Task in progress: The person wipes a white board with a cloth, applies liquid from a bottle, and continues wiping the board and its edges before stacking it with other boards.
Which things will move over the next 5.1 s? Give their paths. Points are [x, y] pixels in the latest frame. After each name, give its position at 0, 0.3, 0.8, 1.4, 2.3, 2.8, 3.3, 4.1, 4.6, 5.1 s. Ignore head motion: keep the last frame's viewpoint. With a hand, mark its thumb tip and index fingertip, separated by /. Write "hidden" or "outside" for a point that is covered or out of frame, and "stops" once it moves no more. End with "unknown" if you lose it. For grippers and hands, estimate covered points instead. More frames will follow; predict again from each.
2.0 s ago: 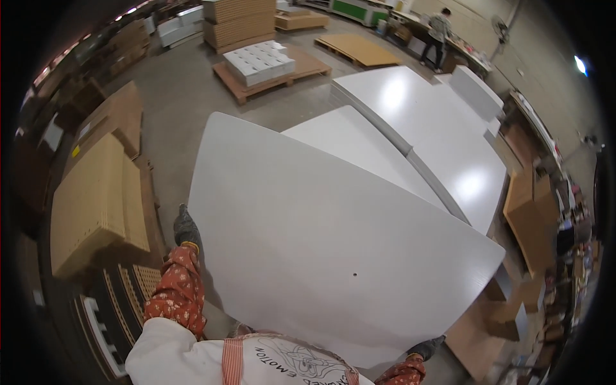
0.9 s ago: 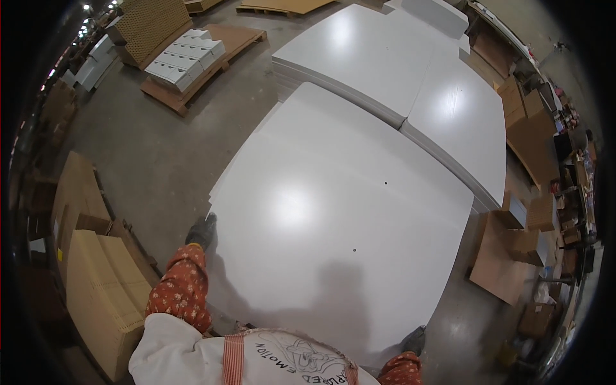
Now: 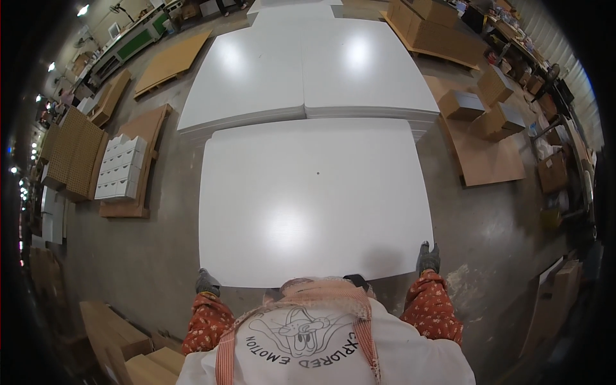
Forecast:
large white board: [313, 191] [316, 187] [314, 186] [301, 177] [191, 164] [191, 164] [191, 164] hidden hidden hidden
left hand: [200, 266]/[205, 261] [204, 258]/[210, 255] [203, 254]/[211, 255] [201, 261]/[190, 269] [277, 263]/[282, 271] [370, 117]/[367, 118] [348, 57]/[346, 62] [333, 22]/[331, 25] [323, 34]/[321, 35] outside
right hand: [425, 243]/[436, 245] [424, 242]/[435, 245] [427, 245]/[437, 251] [417, 257]/[420, 249] [439, 271]/[437, 269] [481, 241]/[483, 245] [445, 77]/[446, 82] [421, 53]/[422, 54] [383, 10]/[385, 13] [378, 10]/[379, 11]

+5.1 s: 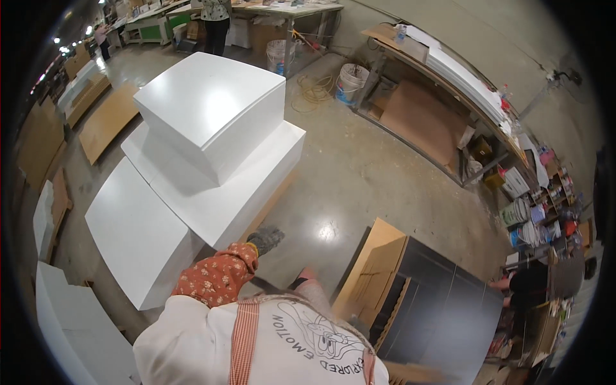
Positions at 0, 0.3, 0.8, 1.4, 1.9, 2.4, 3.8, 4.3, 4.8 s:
white wiping cloth: hidden hidden [509, 126] [509, 126] [509, 126] [509, 126] [477, 86] [473, 94] [467, 99]
left hand: [275, 238]/[271, 237] [246, 247]/[245, 248] [338, 129]/[336, 129] [370, 82]/[372, 83] [466, 78]/[468, 77] [482, 95]/[484, 93] [481, 91]/[482, 82] [485, 93]/[487, 89] [484, 94]/[487, 91]
right hand: [343, 322]/[346, 320] [389, 244]/[388, 247] [402, 229]/[403, 227] [448, 176]/[446, 180] [471, 155]/[470, 156] [511, 129]/[516, 131] [502, 127]/[506, 125] [496, 105]/[498, 102] [497, 109]/[499, 102]

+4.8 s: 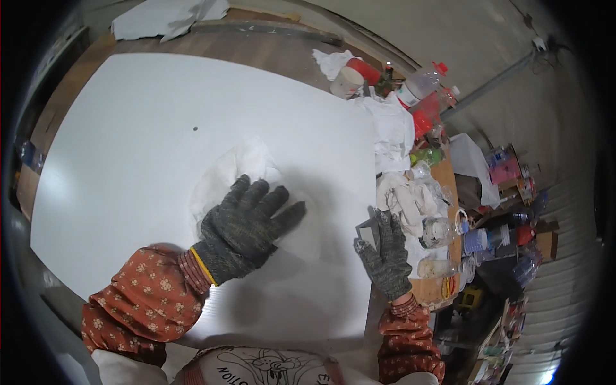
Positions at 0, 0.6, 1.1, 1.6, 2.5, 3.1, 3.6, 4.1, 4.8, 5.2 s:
white wiping cloth: [245, 197] [253, 211] [248, 215] [260, 206] [259, 196] [277, 220] [268, 226] [302, 247] [297, 254] [270, 220]
gray sandpaper piece: [369, 233] [370, 179] [361, 131] [371, 254] [364, 291] [375, 344] [363, 349] [391, 336] [396, 328] [366, 291]
left hand: [268, 237]/[296, 207] [269, 243]/[293, 220] [269, 250]/[294, 226] [274, 246]/[306, 217] [275, 242]/[301, 209] [259, 220]/[293, 205] [253, 224]/[292, 210] [283, 257]/[303, 194] [387, 366]/[410, 366] [277, 271]/[293, 224]
right hand: [359, 234]/[377, 209] [361, 179]/[371, 157] [361, 140]/[370, 129] [364, 258]/[390, 229] [356, 302]/[379, 271] [357, 357]/[377, 355] [351, 346]/[382, 327] [406, 349]/[404, 324] [382, 370]/[390, 330] [362, 316]/[385, 291]

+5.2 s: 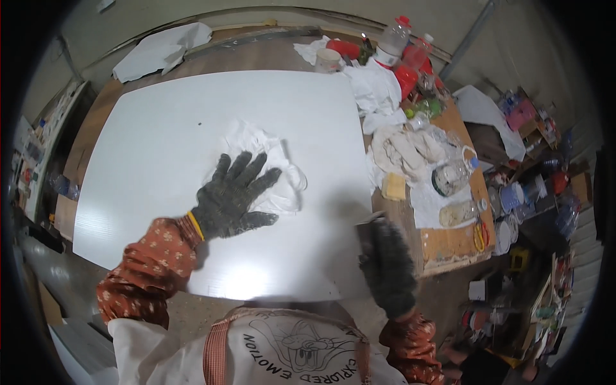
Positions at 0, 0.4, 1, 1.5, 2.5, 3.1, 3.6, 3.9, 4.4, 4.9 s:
white wiping cloth: [262, 171] [266, 189] [262, 192] [262, 189] [124, 234] stops
gray sandpaper piece: [369, 229] [351, 80] [271, 70] [236, 73] hidden hidden [247, 66] [142, 89] [141, 81] [125, 95]
left hand: [277, 217]/[280, 170] [288, 237]/[299, 200] [287, 227]/[296, 196] [279, 218]/[281, 188] [70, 273]/[63, 248] [66, 233]/[66, 226] [79, 247]/[81, 242] [79, 246]/[82, 240] [77, 245]/[80, 238] [81, 240]/[80, 232]
right hand: [371, 258]/[389, 226] [353, 85]/[360, 82] [298, 75]/[299, 72] [248, 78]/[249, 74] [277, 71]/[285, 66] [268, 79]/[274, 68] [233, 77]/[239, 67] [148, 92]/[149, 86] [141, 89]/[147, 80] [125, 98]/[132, 85]

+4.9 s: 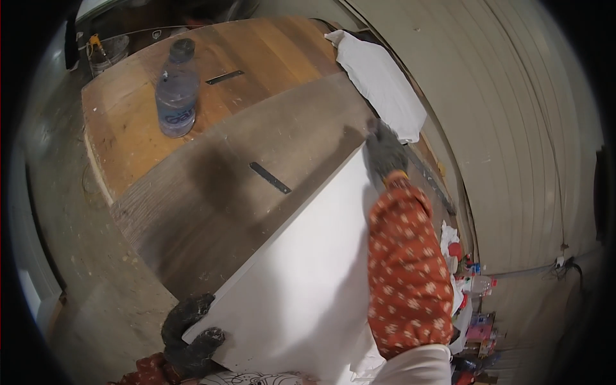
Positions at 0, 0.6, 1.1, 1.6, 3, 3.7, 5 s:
gray sandpaper piece: [373, 129] [321, 181] [303, 184] [204, 246] [203, 244] [172, 270] [331, 344]
left hand: [227, 329]/[213, 302] [222, 325]/[211, 294] [217, 325]/[211, 298] [233, 310]/[212, 274] [229, 292]/[190, 254] [220, 280]/[186, 241] outside/[284, 381]
right hand: [378, 141]/[387, 131] [328, 192]/[332, 164] [313, 197]/[315, 173] [235, 255]/[224, 223] [210, 270]/[190, 238] [181, 278]/[159, 248] [329, 361]/[338, 338]

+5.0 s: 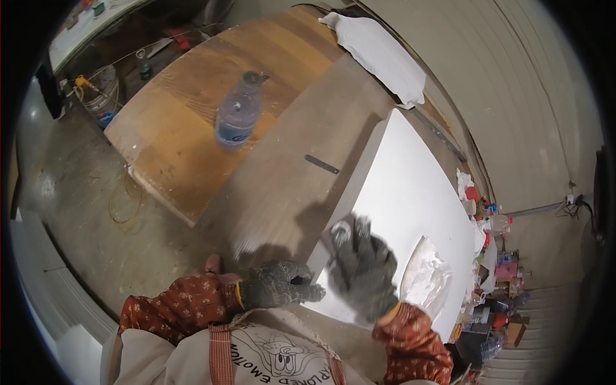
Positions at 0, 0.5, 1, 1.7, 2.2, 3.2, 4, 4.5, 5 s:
gray sandpaper piece: [339, 235] [402, 110] [363, 166] [352, 189] [290, 276] [300, 332] [318, 303] [335, 306] [384, 305]
left hand: [321, 293]/[305, 292] [327, 305]/[302, 302] [312, 306]/[295, 299] [228, 261]/[229, 247] [216, 237]/[216, 241] [354, 222]/[344, 218] [341, 207]/[345, 206] [342, 204]/[341, 199] [322, 161]/[317, 161]
right hand: [341, 256]/[343, 226] [402, 114]/[407, 108] [364, 190]/[362, 170] [344, 208]/[353, 185] [283, 304]/[291, 282] [276, 335]/[307, 334] [296, 319]/[331, 314] [322, 314]/[339, 301] [365, 310]/[377, 302]

